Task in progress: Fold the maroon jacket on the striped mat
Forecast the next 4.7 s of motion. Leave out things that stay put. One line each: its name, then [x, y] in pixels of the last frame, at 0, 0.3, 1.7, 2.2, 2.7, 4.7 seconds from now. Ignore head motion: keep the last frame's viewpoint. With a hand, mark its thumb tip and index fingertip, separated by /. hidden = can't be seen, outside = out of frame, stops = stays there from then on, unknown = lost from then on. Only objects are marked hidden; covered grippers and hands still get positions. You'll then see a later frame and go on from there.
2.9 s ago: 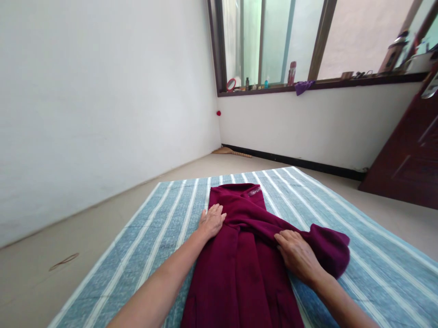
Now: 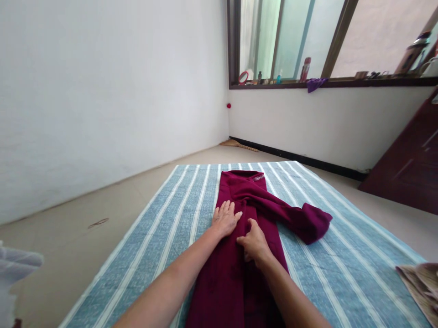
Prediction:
maroon jacket: [245, 228] [247, 225] [248, 239] [248, 237] [247, 237] [244, 210]
left hand: [241, 213]/[234, 204] [243, 222]/[235, 210] [246, 285]/[248, 262] [242, 291]/[249, 272] [240, 300]/[249, 280] [237, 193]/[238, 190]
right hand: [237, 240]/[244, 219] [243, 256]/[241, 231] outside unknown

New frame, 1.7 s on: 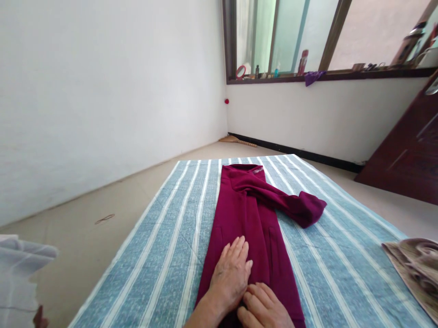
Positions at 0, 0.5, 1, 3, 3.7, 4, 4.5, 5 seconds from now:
maroon jacket: [248, 223] [248, 223] [247, 221] [243, 203] stops
left hand: [247, 263]/[249, 244] [244, 267]/[250, 252] [242, 275]/[250, 259] [237, 185]/[238, 183] stops

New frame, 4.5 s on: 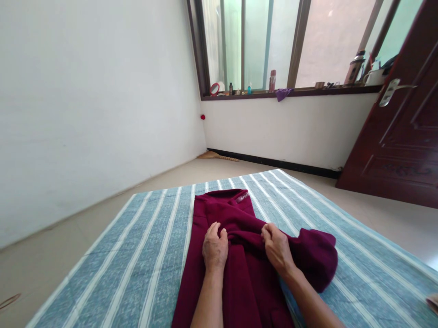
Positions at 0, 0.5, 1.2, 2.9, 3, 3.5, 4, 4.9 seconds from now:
maroon jacket: [237, 253] [235, 250] [234, 252] [234, 252] [234, 253] [235, 258] [238, 269] [238, 269]
left hand: [221, 229]/[219, 222] [220, 229]/[219, 223] [225, 226]/[221, 222] [228, 238]/[229, 246] [233, 240]/[230, 249] [234, 253]/[238, 234] [239, 251]/[240, 235] unknown
right hand: [264, 228]/[262, 237] [337, 209]/[343, 193] [345, 225]/[339, 221] [347, 209]/[349, 208] [347, 216]/[348, 216] [358, 231]/[355, 224] unknown

